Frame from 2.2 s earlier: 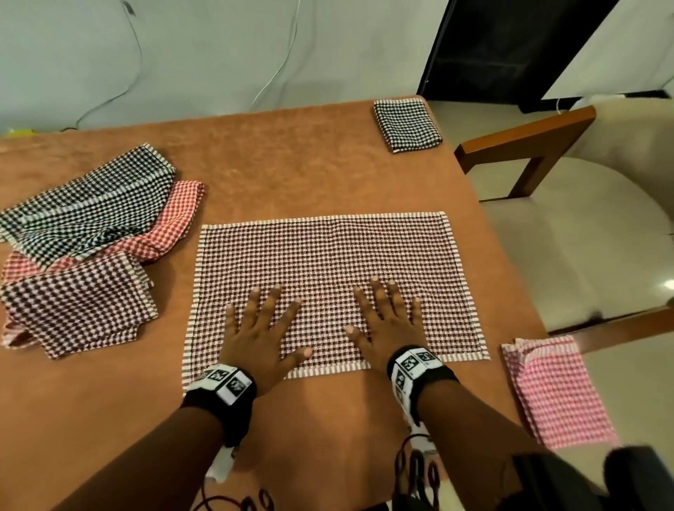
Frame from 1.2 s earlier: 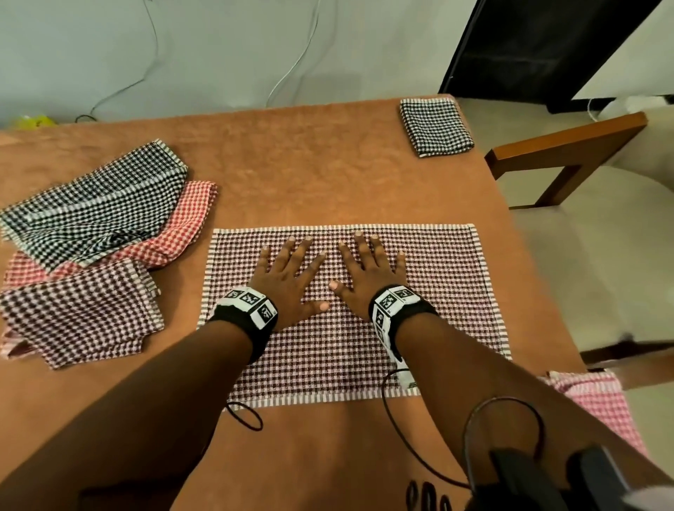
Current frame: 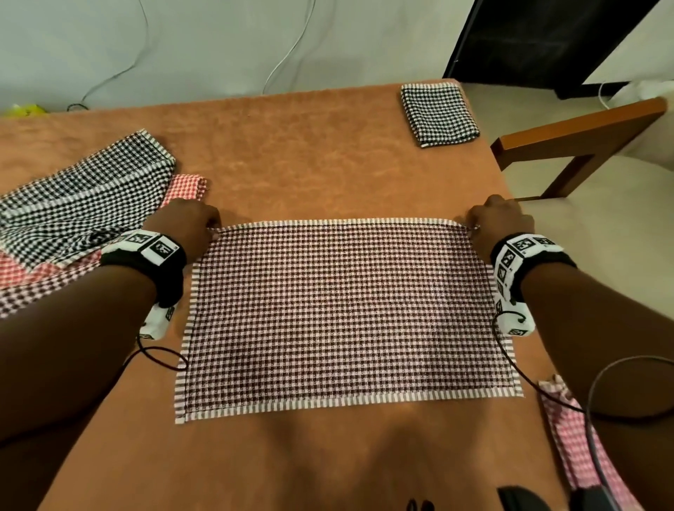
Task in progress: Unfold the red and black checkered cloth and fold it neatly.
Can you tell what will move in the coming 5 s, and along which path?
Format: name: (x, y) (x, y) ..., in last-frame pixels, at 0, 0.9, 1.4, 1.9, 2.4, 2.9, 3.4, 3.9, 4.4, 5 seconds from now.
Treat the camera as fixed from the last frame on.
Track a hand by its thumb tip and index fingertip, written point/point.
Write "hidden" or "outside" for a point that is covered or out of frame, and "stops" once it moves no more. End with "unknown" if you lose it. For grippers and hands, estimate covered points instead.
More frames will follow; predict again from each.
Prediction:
dark red checkered cloth: (342, 311) (348, 348) (347, 356) (347, 364) (346, 355) (346, 352) (354, 354) (348, 349) (277, 364) (263, 362)
left hand: (214, 234)/(213, 230) (178, 361)/(180, 360) (175, 423)/(180, 416) (216, 426)/(206, 392) (338, 385)/(329, 319) (257, 372)/(244, 313) (255, 385)/(224, 319) (319, 403)/(303, 347) (315, 358)/(307, 385) (202, 350)/(197, 325)
right hand: (469, 227)/(473, 224) (516, 350)/(507, 343) (525, 399)/(510, 384) (478, 400)/(478, 371) (328, 364)/(340, 315) (431, 338)/(450, 299) (484, 376)/(510, 339) (490, 363)/(503, 358) (312, 393)/(306, 373) (197, 409)/(189, 395)

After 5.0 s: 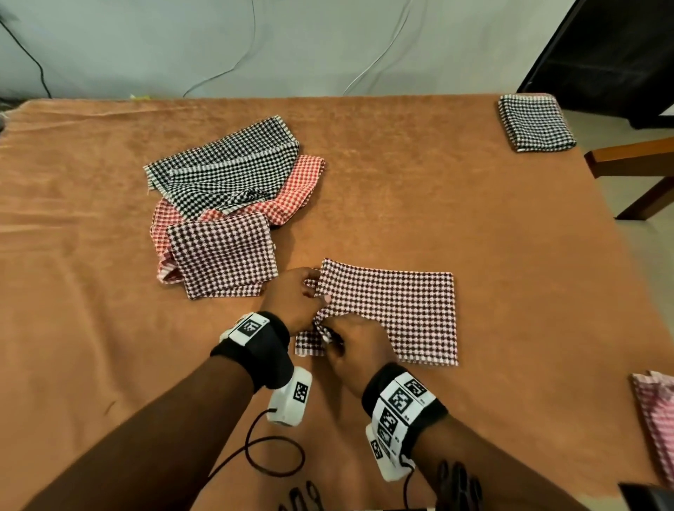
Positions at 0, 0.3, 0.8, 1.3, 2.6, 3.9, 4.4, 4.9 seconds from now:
dark red checkered cloth: (381, 314) (380, 314) (379, 314) (365, 313) (386, 326) (427, 346) (427, 347) (422, 344)
left hand: (328, 298)/(323, 277) (318, 302)/(311, 286) (348, 296)/(336, 255) (376, 345)/(369, 290) (455, 295)/(504, 292) (404, 321)/(413, 320) (419, 318)/(419, 294) (416, 312)/(414, 281)
right hand: (327, 343)/(320, 331) (315, 345)/(311, 337) (353, 323)/(362, 300) (378, 325)/(394, 285) (458, 353)/(461, 348) (461, 426)/(449, 403) (457, 399)/(453, 387) (433, 426)/(436, 408)

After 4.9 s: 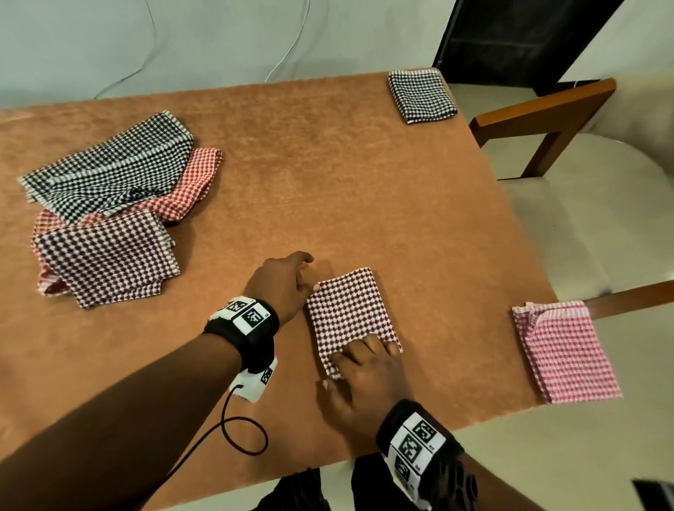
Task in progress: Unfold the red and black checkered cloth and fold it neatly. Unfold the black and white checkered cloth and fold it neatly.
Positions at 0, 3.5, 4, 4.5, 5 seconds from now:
dark red checkered cloth: (352, 318) outside stops

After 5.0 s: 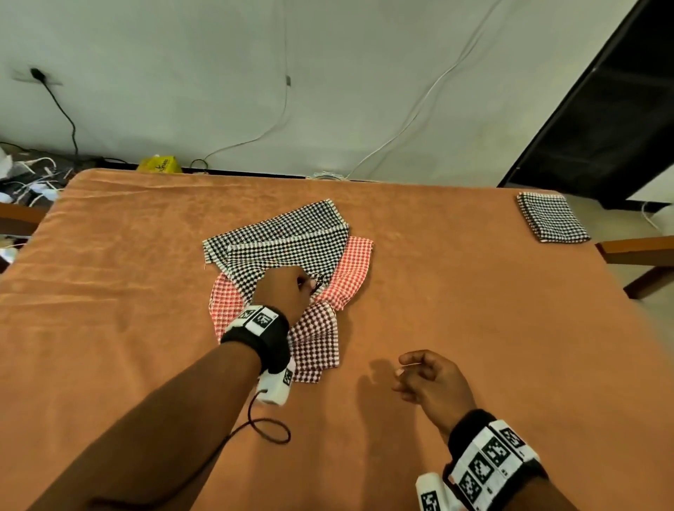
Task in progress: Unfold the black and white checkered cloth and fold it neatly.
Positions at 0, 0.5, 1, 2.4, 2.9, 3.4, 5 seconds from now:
black and white checkered cloth: (282, 248) (286, 273) (315, 354) (329, 346) (345, 336) (347, 347) hidden
red and white checkered cloth: (345, 274) (359, 283) (392, 294) (384, 362) stops
dark red checkered cloth: (314, 340) (317, 355) hidden hidden hidden hidden (321, 374)
left hand: (312, 279)/(307, 282) (306, 362)/(300, 349) (372, 490)/(371, 496) (443, 363)/(446, 370) (413, 394)/(426, 370) (489, 410)/(459, 399) unknown
right hand: (403, 373)/(402, 365) (369, 349)/(369, 338) (378, 468)/(358, 457) (453, 394)/(461, 344) (567, 385)/(564, 389) (502, 422)/(482, 406) unknown

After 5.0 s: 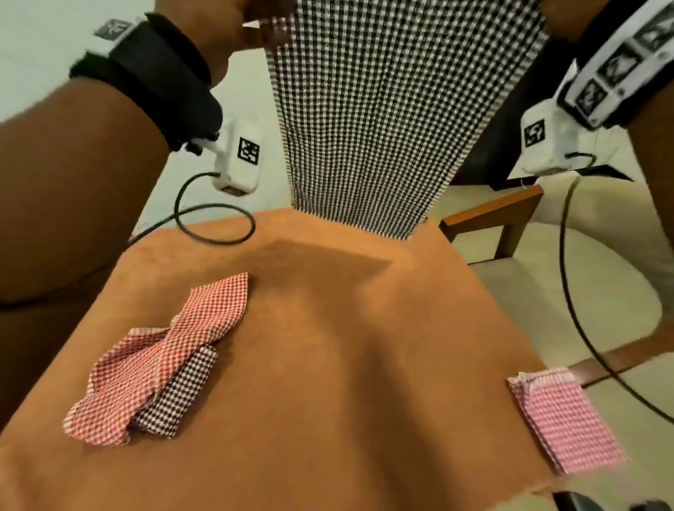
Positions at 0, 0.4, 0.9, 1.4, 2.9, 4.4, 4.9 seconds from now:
black and white checkered cloth: hidden (372, 306) (361, 397) (332, 409) (322, 416) (347, 415) (343, 415)

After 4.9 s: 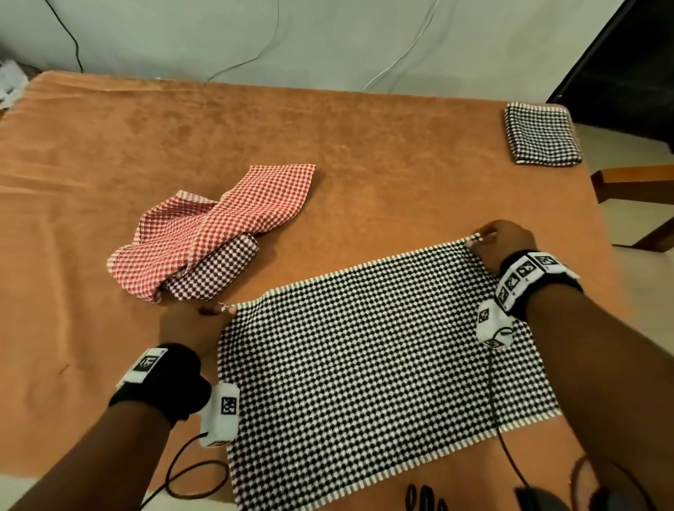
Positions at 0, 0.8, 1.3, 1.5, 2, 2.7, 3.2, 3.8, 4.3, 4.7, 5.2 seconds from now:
black and white checkered cloth: (374, 363) (386, 341) (390, 342) (395, 344) (394, 344) (388, 347) (392, 342) (391, 346) (388, 335) (368, 332) (338, 344)
left hand: (234, 310)/(224, 317) (356, 314)/(348, 267) (294, 282)/(283, 244) (294, 280)/(283, 243) (382, 340)/(368, 272) (326, 327)/(302, 263) (347, 438)/(327, 374) (310, 426)/(283, 352) (450, 365)/(440, 312) (489, 306)/(469, 293) (300, 272)/(297, 262)
right hand: (467, 244)/(480, 240) (414, 298)/(422, 264) (524, 339)/(542, 316) (557, 350)/(559, 345) (364, 325)/(371, 278) (454, 300)/(473, 263) (427, 399)/(440, 351) (538, 416)/(564, 384) (541, 405)/(556, 395) (458, 433)/(451, 409) (304, 439)/(300, 418)

